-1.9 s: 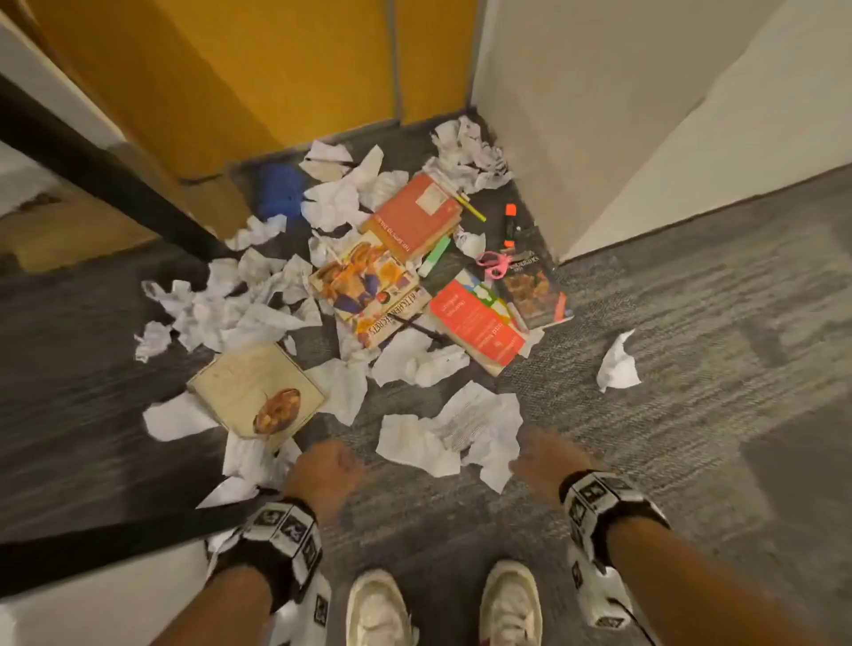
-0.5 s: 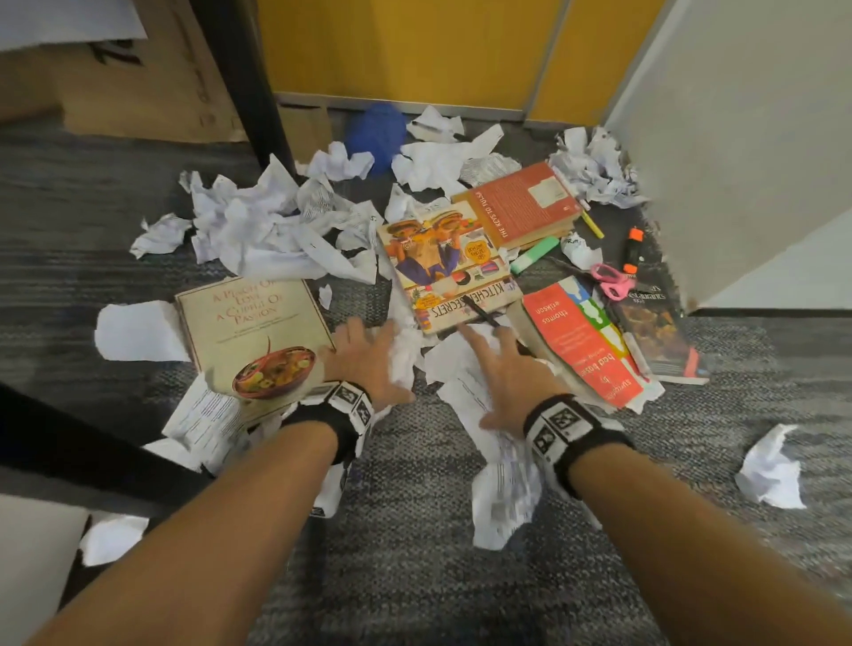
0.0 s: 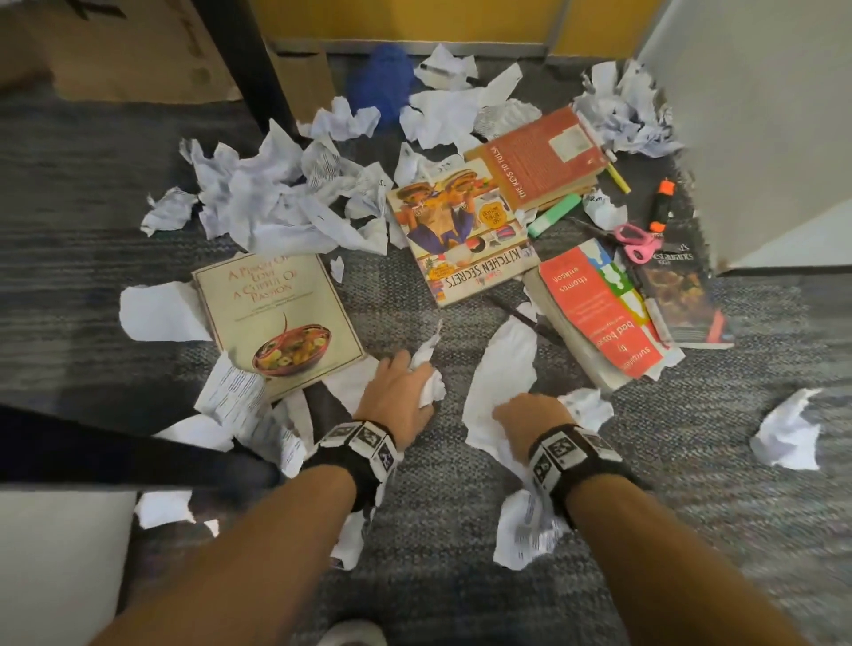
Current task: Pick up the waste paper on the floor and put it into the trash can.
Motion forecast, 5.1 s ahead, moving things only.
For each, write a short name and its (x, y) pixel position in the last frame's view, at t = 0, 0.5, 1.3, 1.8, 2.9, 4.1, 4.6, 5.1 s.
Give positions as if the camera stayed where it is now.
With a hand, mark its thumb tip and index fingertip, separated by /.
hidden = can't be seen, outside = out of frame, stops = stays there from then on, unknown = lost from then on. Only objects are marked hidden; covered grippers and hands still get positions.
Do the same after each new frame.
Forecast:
white plastic trash can: (56, 566) (56, 566) (56, 566) (56, 566) outside outside outside outside
torn white paper scrap: (415, 373) (389, 412) (380, 419) outside outside stops
bunch of torn printed paper: (519, 413) (520, 429) (478, 596) outside outside outside stops
torn printed paper sheet: (240, 406) (240, 406) (240, 406) (240, 406) (240, 406) (227, 453) (254, 405) (175, 340)
left hand: (429, 401)/(428, 372) (397, 459)/(387, 411) (372, 527)/(353, 457) unknown
right hand: (503, 431)/(502, 422) (500, 425)/(453, 370) (458, 505)/(465, 483) unknown

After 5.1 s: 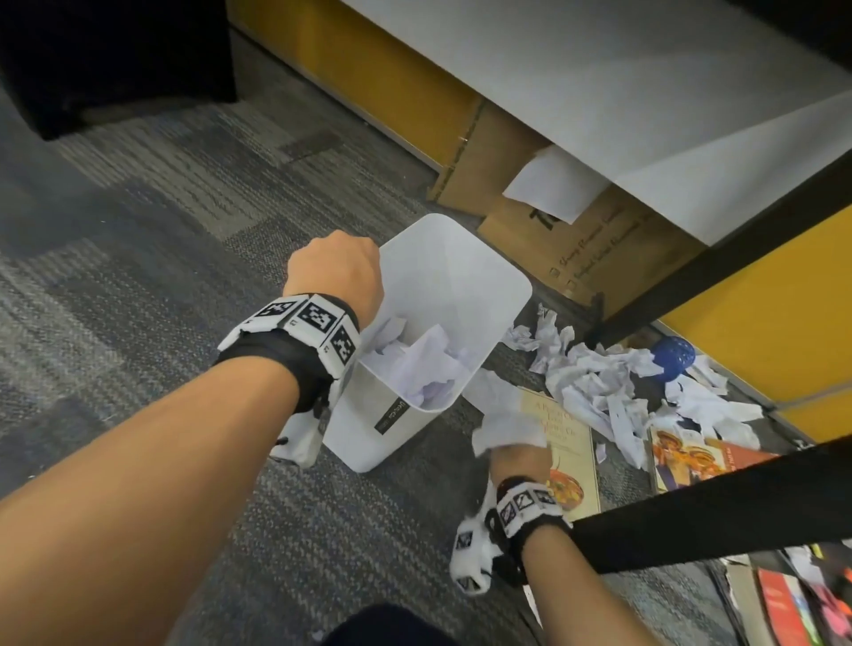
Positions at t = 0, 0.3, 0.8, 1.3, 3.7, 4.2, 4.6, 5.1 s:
white plastic trash can: (419, 340) (416, 341) (421, 336) (472, 284) (534, 230) (519, 224) (507, 220) (493, 214)
torn printed paper sheet: (510, 429) (562, 233) (434, 339) (434, 339) hidden hidden hidden hidden
rounded white paper scrap: (490, 392) (490, 392) (490, 392) (484, 391) (485, 370) stops
large bunch of crumpled paper: (596, 384) (596, 384) (596, 384) (596, 384) (577, 354) (587, 316) (565, 258) (532, 167)
left hand: (362, 262)/(350, 258) (368, 260)/(354, 261) (367, 255)/(356, 252) (421, 212)/(411, 205) (498, 185)/(497, 180) unknown
right hand: (503, 440)/(522, 433) (528, 247)/(562, 227) (543, 208)/(545, 219) (493, 414)/(503, 376) (532, 356)/(567, 347) (577, 327)/(596, 334) unknown

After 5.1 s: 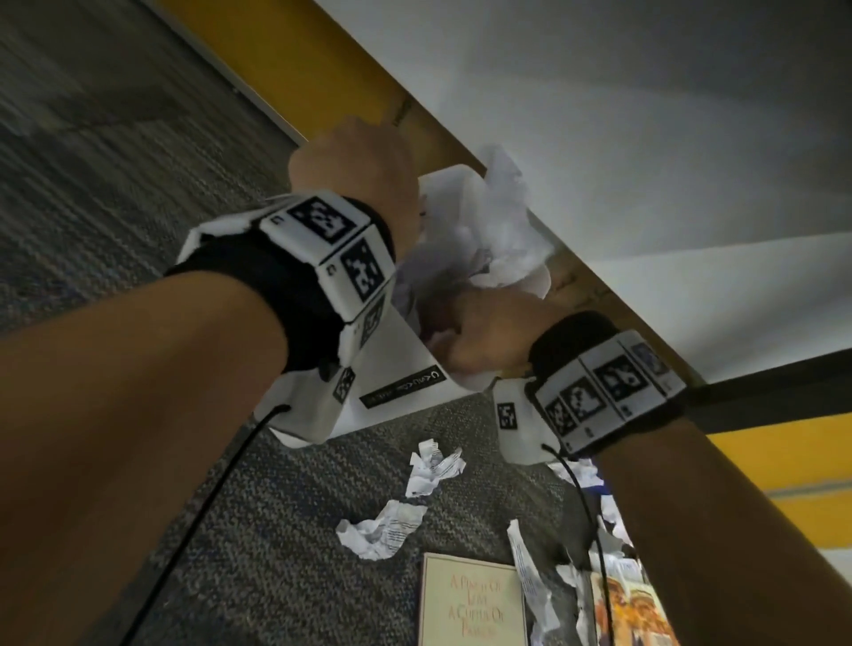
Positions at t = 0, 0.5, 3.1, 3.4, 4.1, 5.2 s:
white plastic trash can: (406, 340) (390, 322) hidden hidden hidden outside
large bunch of crumpled paper: (479, 240) (478, 248) (427, 196) stops
left hand: (389, 197)/(380, 202) (362, 197)/(358, 194) unknown
right hand: (416, 358)/(424, 349) (458, 276)/(495, 180) unknown

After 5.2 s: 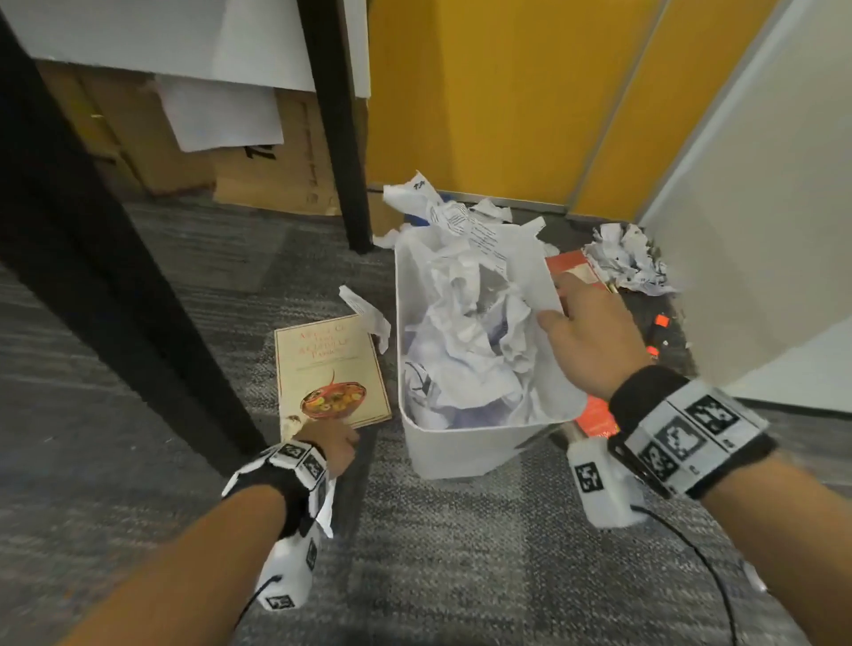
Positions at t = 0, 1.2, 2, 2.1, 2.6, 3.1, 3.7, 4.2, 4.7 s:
white plastic trash can: (479, 360) (458, 367) (450, 341) (459, 342) (556, 401) (554, 396) (401, 371) (386, 389) (386, 389)
large bunch of crumpled paper: (466, 333) (486, 351) (476, 350) (476, 350) (476, 350) (476, 350) (476, 350) (476, 350) hidden
small torn paper scrap: (324, 503) (500, 302) hidden hidden hidden hidden hidden hidden hidden
pointed crumpled paper: hidden hidden hidden hidden (823, 555) outside (478, 376) (478, 376) hidden
left hand: (345, 444)/(353, 435) (485, 344)/(488, 273) (416, 288)/(399, 238) (426, 305)/(401, 275) (618, 329)/(599, 310) (601, 317)/(583, 301) (360, 321)/(356, 314) (356, 220)/(331, 232) (635, 296)/(591, 306)
right hand: (551, 312)/(539, 298) (549, 330)/(546, 309) (633, 333)/(617, 356) (646, 387)/(653, 398) (740, 569)/(776, 528) (778, 388)/(800, 383) (644, 337)/(620, 293) (642, 467)/(637, 454) (544, 429)/(528, 401)

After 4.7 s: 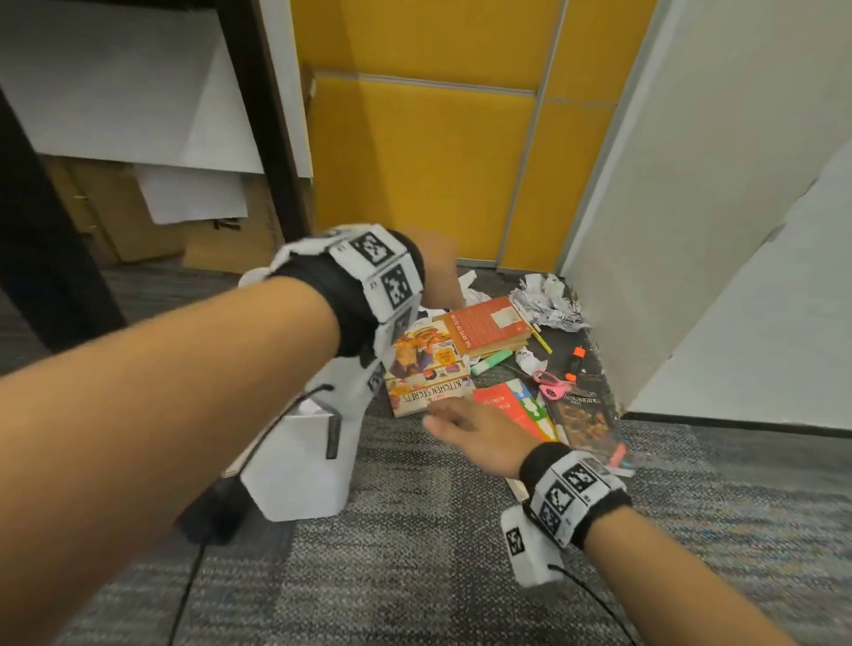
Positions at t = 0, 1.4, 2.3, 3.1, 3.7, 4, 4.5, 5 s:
wad of shredded printed paper: (549, 302) (542, 267) (543, 288) (560, 284) (498, 347) (495, 346) (502, 350) (505, 349)
Kitchen Secrets cookbook: (426, 365) (426, 365) (426, 355) (496, 419) (493, 434) stops
bunch of flat paper scraps: hidden (403, 311) (403, 311) (403, 311) (419, 329) (434, 327) (443, 327) (451, 343)
left hand: (469, 299)/(434, 306) (446, 355)/(407, 389) (416, 358)/(390, 364) (465, 407)/(433, 409) (457, 375)/(452, 351) (462, 376)/(472, 357) (476, 372)/(482, 372) (450, 345)/(454, 346)
right hand: (427, 419)/(426, 404) (536, 297)/(547, 295) (539, 318)/(549, 318) (549, 313)/(561, 328) (495, 384)/(513, 383) (496, 392)/(502, 385) (498, 394)/(510, 387) (502, 395)/(517, 385)

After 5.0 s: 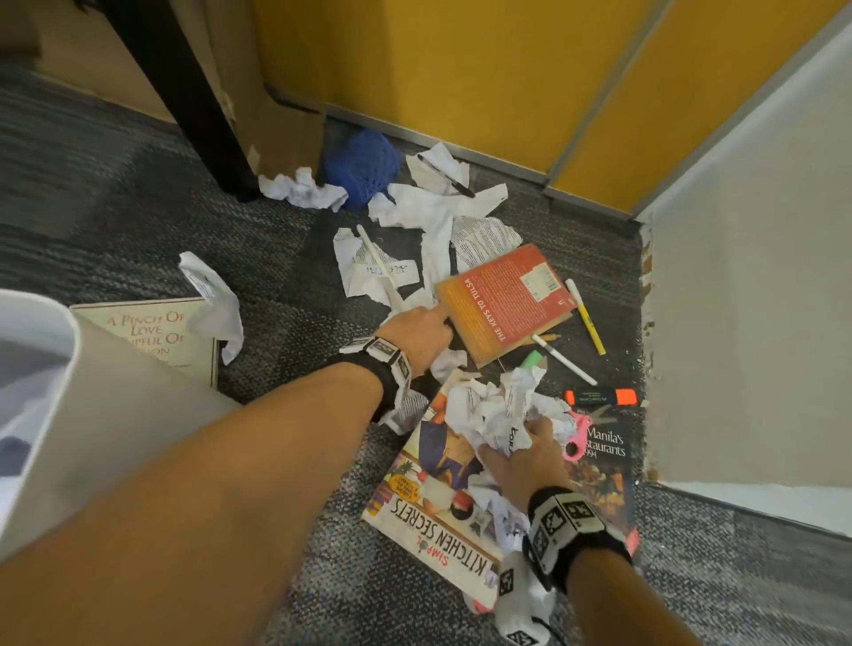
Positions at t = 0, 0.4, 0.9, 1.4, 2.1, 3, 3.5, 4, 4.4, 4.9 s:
wad of shredded printed paper: (506, 406) (549, 341) (238, 168) (95, 338) outside (38, 387) (69, 378) outside outside hidden
bunch of flat paper scraps: (415, 373) (407, 425) outside outside outside hidden hidden hidden hidden hidden
left hand: (425, 341)/(434, 338) (448, 285)/(448, 276) outside outside outside outside outside outside (461, 328)/(434, 299) (406, 289)/(354, 244)
right hand: (482, 448)/(511, 438) (546, 399)/(576, 393) outside/(17, 406) outside unknown

